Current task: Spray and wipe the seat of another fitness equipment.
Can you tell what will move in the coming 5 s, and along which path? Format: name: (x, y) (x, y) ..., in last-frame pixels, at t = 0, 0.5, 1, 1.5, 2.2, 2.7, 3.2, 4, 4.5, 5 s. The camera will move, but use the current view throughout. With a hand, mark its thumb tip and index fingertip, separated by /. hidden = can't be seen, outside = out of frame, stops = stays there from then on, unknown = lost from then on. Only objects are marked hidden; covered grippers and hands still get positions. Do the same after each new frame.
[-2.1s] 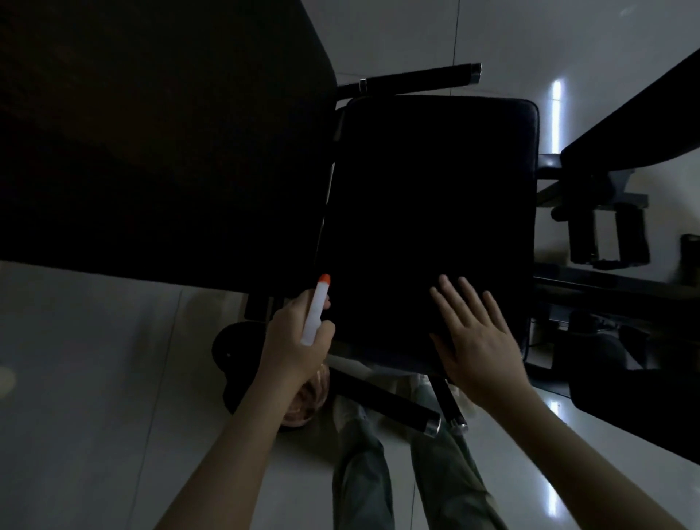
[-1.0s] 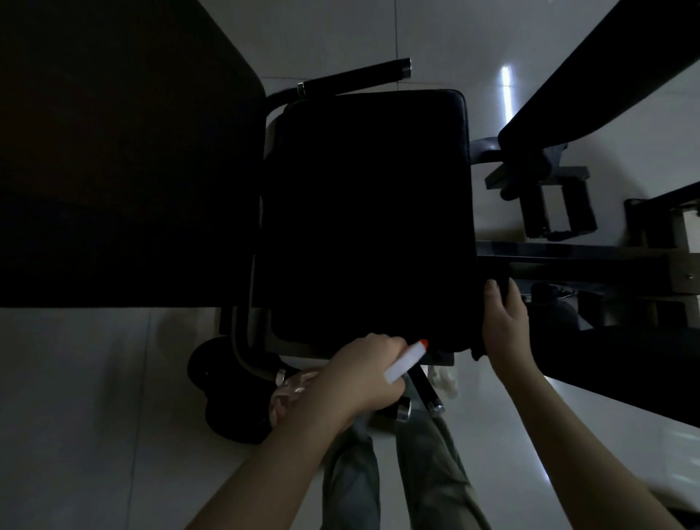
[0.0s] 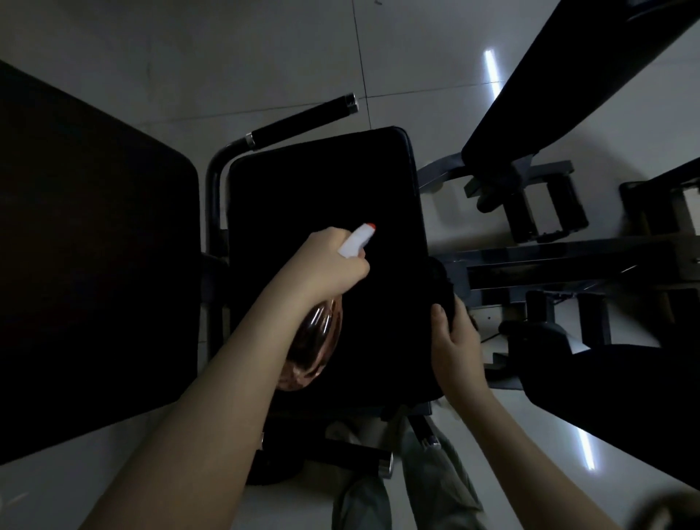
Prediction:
pink spray bottle with white and orange trigger head: (324, 306) (301, 276) (294, 290) (274, 290) (261, 297) (266, 293) (272, 274) hidden hidden (259, 252)
black cloth: (441, 301) (441, 304) (420, 372) (401, 283) (374, 304) (415, 246) (407, 237) (382, 145) (375, 206) (401, 189)
left hand: (358, 261)/(376, 249) (327, 217)/(331, 217) (318, 245)/(323, 238) (284, 250)/(296, 237) (271, 253)/(287, 232) (278, 250)/(291, 227) (286, 227)/(294, 216) unknown
right hand: (434, 306)/(428, 294) (431, 307)/(431, 292) (373, 370)/(382, 330) (354, 283)/(381, 247) (336, 312)/(349, 270) (359, 255)/(381, 214) (360, 244)/(388, 202) (345, 153)/(357, 115) (345, 224)/(330, 190) (360, 206)/(362, 165)

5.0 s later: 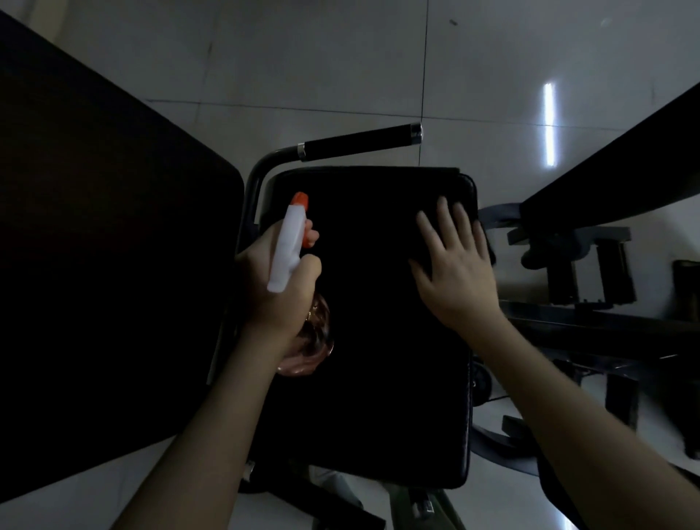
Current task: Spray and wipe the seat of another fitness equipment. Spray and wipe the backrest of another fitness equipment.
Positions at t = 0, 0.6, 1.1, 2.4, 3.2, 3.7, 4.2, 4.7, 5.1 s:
pink spray bottle with white and orange trigger head: (297, 297) (305, 361) (315, 396) outside outside hidden hidden hidden hidden
black cloth: (459, 246) (464, 280) (464, 305) (441, 512) (326, 500) (151, 352) (234, 328) (147, 245) outside
left hand: (310, 251)/(318, 203) (315, 319)/(330, 284) (328, 358)/(340, 318) (292, 503)/(305, 453) outside unknown
right hand: (411, 255)/(420, 208) (427, 283)/(452, 236) (424, 308)/(444, 261) (426, 502)/(437, 469) (287, 520)/(336, 438) (96, 352)/(192, 317) (200, 322)/(252, 303) (70, 209)/(183, 222) outside

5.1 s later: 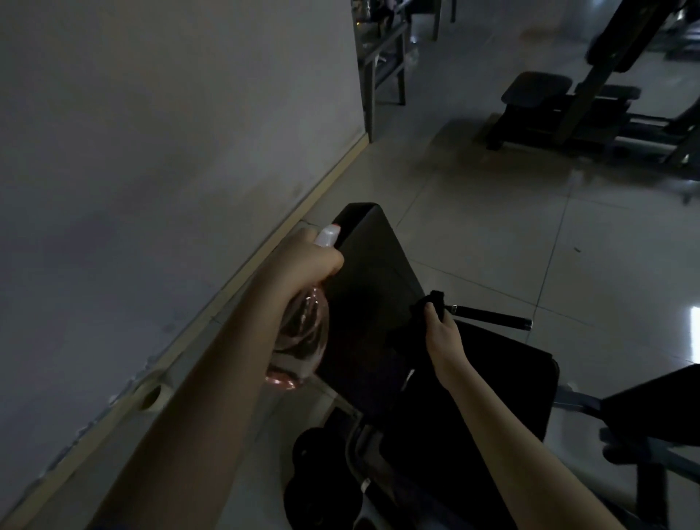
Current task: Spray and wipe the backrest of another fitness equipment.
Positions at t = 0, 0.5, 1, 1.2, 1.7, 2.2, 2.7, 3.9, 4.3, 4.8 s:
pink spray bottle with white and orange trigger head: (304, 315) (276, 314) (273, 315) (273, 315) (276, 315) (271, 317) (241, 338) (242, 350) (242, 354) (245, 358)
black cloth: (421, 319) (381, 259) (383, 218) (370, 225) (376, 220) (370, 254) (355, 272) (327, 303) (355, 316) (359, 322)
left hand: (340, 260)/(329, 244) (310, 266)/(323, 251) (309, 268)/(317, 256) (309, 265)/(317, 258) (312, 265)/(319, 258) (309, 265)/(318, 247) (272, 307)/(294, 292) (253, 329)/(272, 307) (254, 331)/(273, 307) (267, 331)/(270, 310)
right hand: (429, 303)/(425, 305) (369, 253)/(386, 242) (363, 216)/(385, 207) (350, 225)/(373, 206) (366, 215)/(389, 199) (359, 253)/(379, 233) (346, 270)/(367, 252) (321, 303)/(349, 289) (351, 313)/(375, 307) (353, 321)/(377, 311)

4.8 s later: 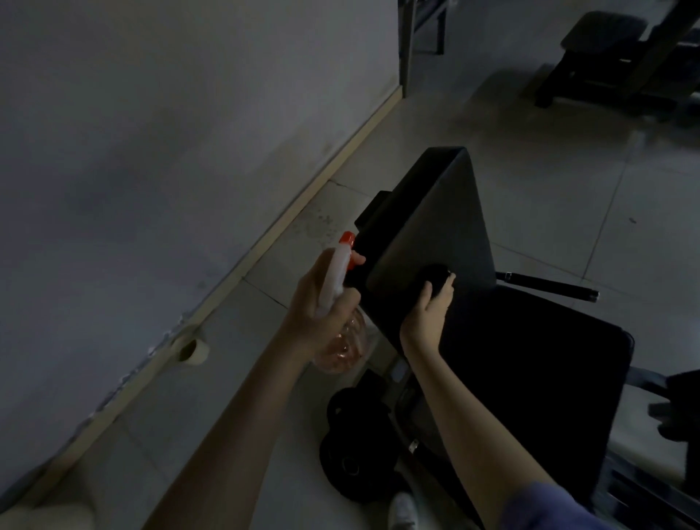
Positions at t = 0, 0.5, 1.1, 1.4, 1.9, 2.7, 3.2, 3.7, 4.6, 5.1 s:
pink spray bottle with white and orange trigger head: (338, 313) (373, 428) (430, 376) (439, 348) (431, 290) (418, 264) (416, 264) (419, 261) (385, 307) (381, 307)
black cloth: (433, 282) (455, 303) (491, 308) (496, 303) (508, 288) (466, 230) (474, 222) (458, 245) (448, 259) (442, 284)
left hand: (364, 284)/(365, 260) (407, 386)/(397, 354) (452, 317)/(448, 310) (466, 294)/(464, 298) (467, 241)/(460, 227) (428, 221)/(437, 206) (425, 220)/(432, 206) (430, 220)/(444, 199) (407, 283)/(431, 265) (403, 282)/(425, 265)
right hand: (429, 281)/(453, 271) (468, 294)/(469, 295) (490, 299)/(480, 308) (497, 293)/(484, 302) (510, 278)/(500, 283) (461, 227)/(477, 218) (463, 223)/(482, 211) (449, 248)/(471, 233) (436, 264)/(459, 247) (430, 285)/(456, 275)

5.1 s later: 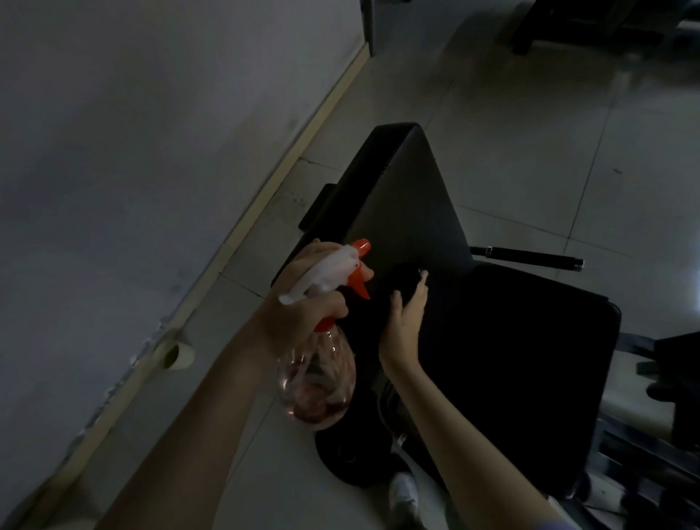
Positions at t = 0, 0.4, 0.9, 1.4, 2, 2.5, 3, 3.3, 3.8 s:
pink spray bottle with white and orange trigger head: (319, 341) (320, 346) (297, 345) (300, 346) (311, 349) (386, 450) (408, 436) (430, 409) (453, 378)
black cloth: (407, 284) (400, 312) (384, 306) (416, 314) (423, 309) (462, 353) (490, 352) (500, 351) (512, 355)
left hand: (344, 307)/(371, 283) (347, 308)/(373, 280) (320, 318)/(352, 300) (326, 321)/(355, 301) (340, 307)/(358, 290) (408, 415)/(410, 364) (420, 386)/(417, 370) (444, 355)/(433, 336) (469, 330)/(469, 323)
right hand: (393, 287)/(423, 270) (396, 304)/(423, 300) (386, 302)/(411, 298) (419, 312)/(439, 316) (426, 304)/(440, 298) (465, 345)/(466, 339) (487, 343)/(486, 337) (498, 342)/(496, 339) (512, 347)/(513, 344)

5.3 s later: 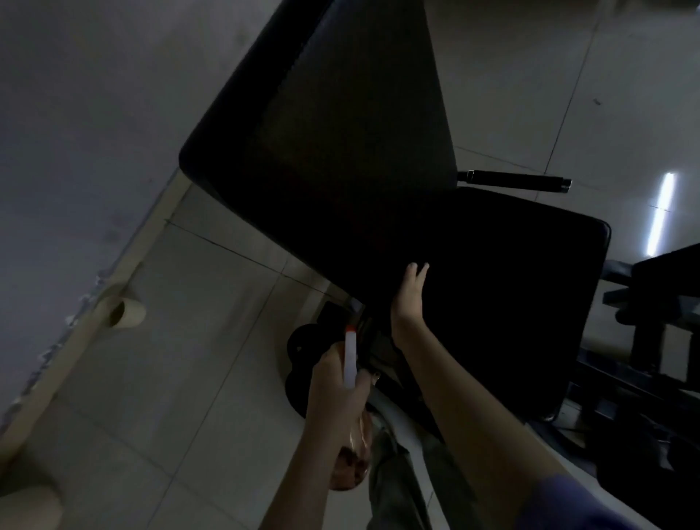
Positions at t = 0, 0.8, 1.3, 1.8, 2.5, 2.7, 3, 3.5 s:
pink spray bottle with white and orange trigger head: (350, 417) (351, 385) (375, 373) (377, 367) (384, 386) (382, 325) (369, 316) (374, 310)
black cloth: (407, 275) (412, 219) (422, 198) (425, 203) (435, 207) (436, 208) (436, 169) (446, 185)
left hand: (361, 369)/(361, 345) (361, 339)/(353, 299) (372, 334)/(350, 298) (378, 324)/(354, 292) (410, 342)/(405, 299) (405, 287)/(405, 240) (396, 286)/(407, 249) (395, 285)/(412, 248)
right hand: (409, 263)/(428, 259) (413, 207)/(430, 201) (423, 193)/(439, 189) (424, 191)/(441, 194) (434, 197)/(444, 201) (435, 200)/(447, 199) (438, 161)/(452, 157) (448, 172)/(455, 177)

